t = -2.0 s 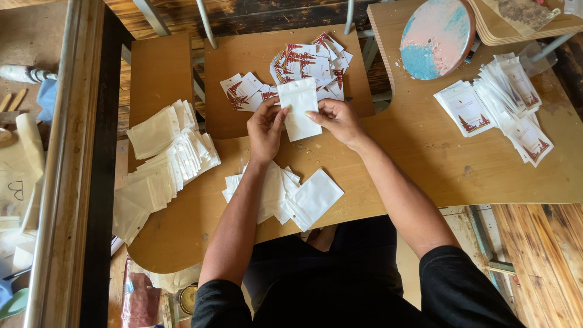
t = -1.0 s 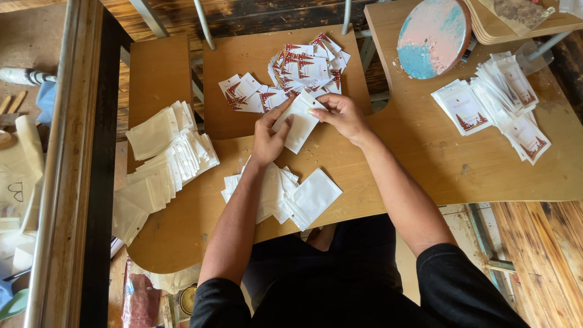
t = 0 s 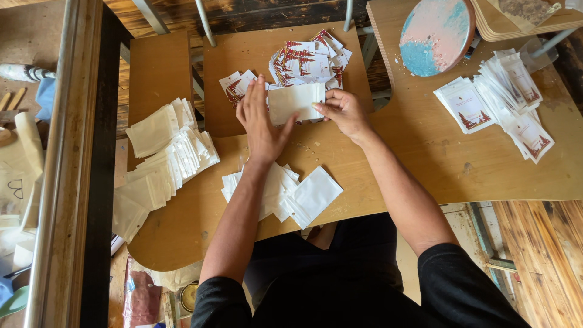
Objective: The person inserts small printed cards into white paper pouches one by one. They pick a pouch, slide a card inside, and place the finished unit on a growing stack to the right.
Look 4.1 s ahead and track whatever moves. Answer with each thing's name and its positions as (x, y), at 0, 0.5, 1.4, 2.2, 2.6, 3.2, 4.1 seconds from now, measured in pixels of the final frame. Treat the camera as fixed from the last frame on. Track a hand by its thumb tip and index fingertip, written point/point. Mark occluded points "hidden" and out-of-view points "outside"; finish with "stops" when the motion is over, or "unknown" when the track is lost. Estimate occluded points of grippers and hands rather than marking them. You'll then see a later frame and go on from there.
white pouch with clear front: (296, 104) (287, 114) (284, 116) (286, 117) (284, 114) (284, 113) (279, 112)
left hand: (298, 112)/(261, 79) (311, 133)/(306, 91) (305, 133)/(303, 96) (312, 134)/(307, 100) (296, 126)/(300, 96) (302, 123)/(299, 97) (302, 121)/(296, 96)
right hand: (315, 106)/(317, 100) (305, 118)/(306, 112) (301, 125)/(300, 119) (304, 124)/(309, 117) (301, 131)/(304, 115) (323, 87)/(326, 84) (316, 74)/(334, 70)

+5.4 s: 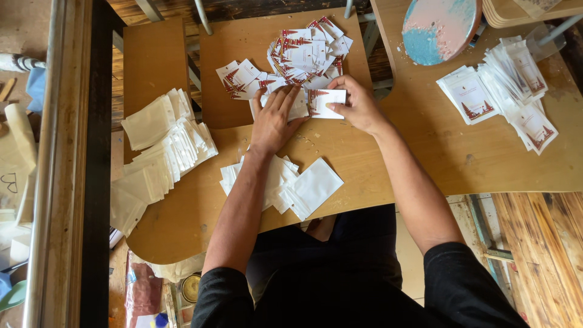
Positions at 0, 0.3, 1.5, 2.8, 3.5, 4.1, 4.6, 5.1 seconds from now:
white card with red tree print: (327, 103) (328, 107) (327, 101) (315, 107) (307, 108) hidden hidden hidden
right hand: (330, 106)/(330, 84) (333, 108)/(326, 91) (321, 119)/(323, 84) (317, 119)/(311, 98) (315, 118)/(301, 94) (320, 102)/(322, 77) (318, 106)/(315, 83) (315, 110)/(310, 92)

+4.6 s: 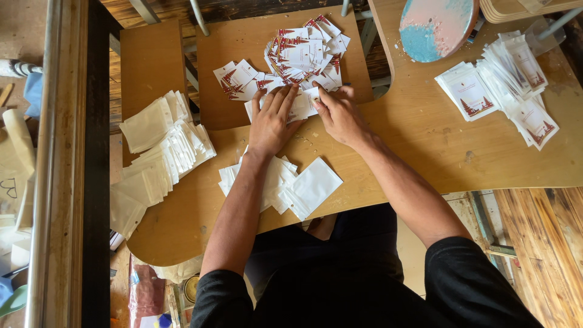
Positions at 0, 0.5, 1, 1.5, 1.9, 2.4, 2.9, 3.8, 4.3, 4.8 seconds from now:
white pouch with clear front: (286, 106) (285, 108) (287, 110) (295, 109) (298, 112) (301, 114) (302, 113) (302, 109) (298, 106) (304, 97)
left hand: (304, 121)/(297, 85) (304, 123)/(298, 87) (306, 126)/(305, 90) (304, 128)/(308, 88) (307, 131)/(313, 92) (308, 130)/(315, 97) (309, 129)/(317, 98) (308, 127)/(314, 93) (307, 122)/(298, 81) (300, 107)/(282, 77)
right hand: (315, 104)/(311, 82) (311, 109)/(306, 90) (311, 112)/(304, 106) (317, 109)/(315, 110) (312, 112)/(313, 111) (312, 112)/(316, 111) (317, 109)/(319, 107) (310, 114)/(316, 114) (323, 94)/(320, 103) (322, 92)/(322, 94)

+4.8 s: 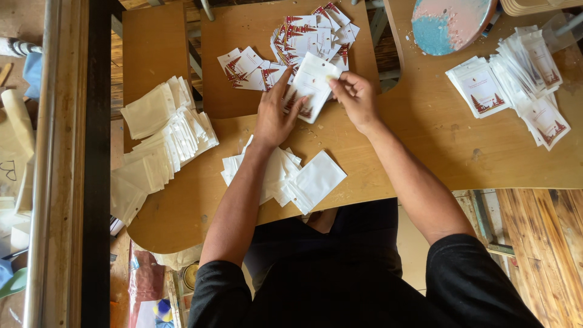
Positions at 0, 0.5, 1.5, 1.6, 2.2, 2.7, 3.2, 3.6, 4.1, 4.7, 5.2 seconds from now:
white pouch with clear front: (311, 87) (306, 108) (309, 117) (309, 118) (309, 119) (309, 117) (310, 117) (309, 106) (302, 96) (364, 102) (482, 89)
white card with red tree print: (308, 94) (307, 115) (310, 124) (309, 124) (310, 124) (310, 124) (311, 123) (310, 113) (303, 102) (369, 106) (485, 93)
left hand: (306, 98)/(289, 66) (297, 91)/(295, 100) (302, 95)/(302, 95) (302, 95)/(302, 95) (299, 92)/(304, 95) (296, 90)/(304, 94) (294, 91)/(303, 94) (302, 94)/(297, 77) (292, 90)/(289, 77) (296, 90)/(298, 90) (300, 92)/(303, 93)
right hand: (330, 83)/(330, 85) (317, 91)/(318, 96) (305, 96)/(311, 90) (307, 95)/(312, 93) (314, 89)/(308, 93) (321, 85)/(315, 97) (324, 82)/(326, 102) (316, 90)/(317, 103) (311, 108)/(308, 104) (383, 95)/(375, 95) (505, 90)/(502, 85)

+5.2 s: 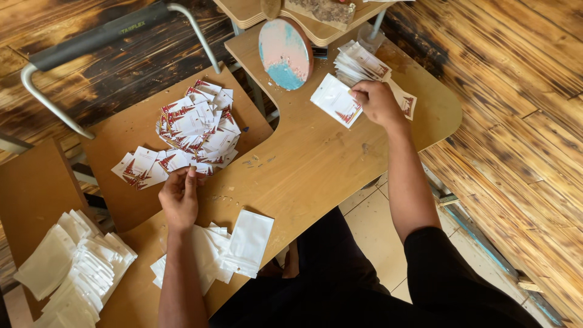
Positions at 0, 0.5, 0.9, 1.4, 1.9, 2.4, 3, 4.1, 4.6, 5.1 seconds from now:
white pouch with clear front: (249, 242) (249, 242) (249, 242) (239, 231) (183, 153) (190, 158) (203, 167) (196, 166) (193, 160) (195, 173)
left hand: (191, 171)/(195, 170) (180, 169)/(186, 169) (139, 177)/(154, 170) (110, 191)/(142, 167) (187, 173)/(183, 161) (188, 174)/(186, 166) (194, 183)/(192, 170) (168, 178)/(162, 166) (214, 180)/(176, 155) (216, 187)/(186, 156)
right hand: (352, 95)/(348, 92) (342, 92)/(345, 89) (248, 219)/(235, 195) (230, 226)/(230, 219) (193, 155)/(195, 157) (203, 162)/(206, 163) (211, 159)/(207, 144) (209, 169)/(209, 163) (203, 166)/(204, 157) (203, 183)/(202, 175)

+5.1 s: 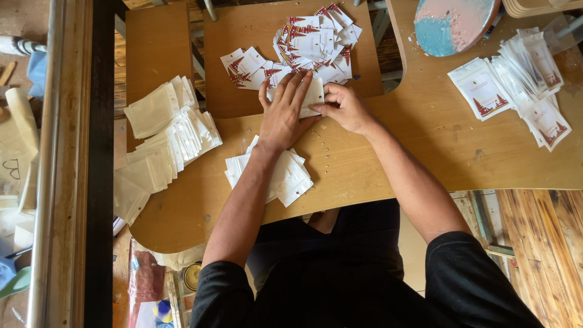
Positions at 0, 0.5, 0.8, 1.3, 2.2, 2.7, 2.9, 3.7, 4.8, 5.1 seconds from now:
white card with red tree print: hidden hidden hidden (305, 43) (305, 44) (301, 42) (301, 39) (307, 46) (326, 58) (340, 68)
right hand: (310, 109)/(312, 101) (309, 110)/(311, 98) (310, 113)/(310, 98) (307, 120)/(307, 99) (304, 57)/(310, 34) (293, 55)/(305, 31) (293, 54)/(306, 32) (303, 62)/(311, 33) (330, 44)/(329, 42) (345, 55)/(343, 58)

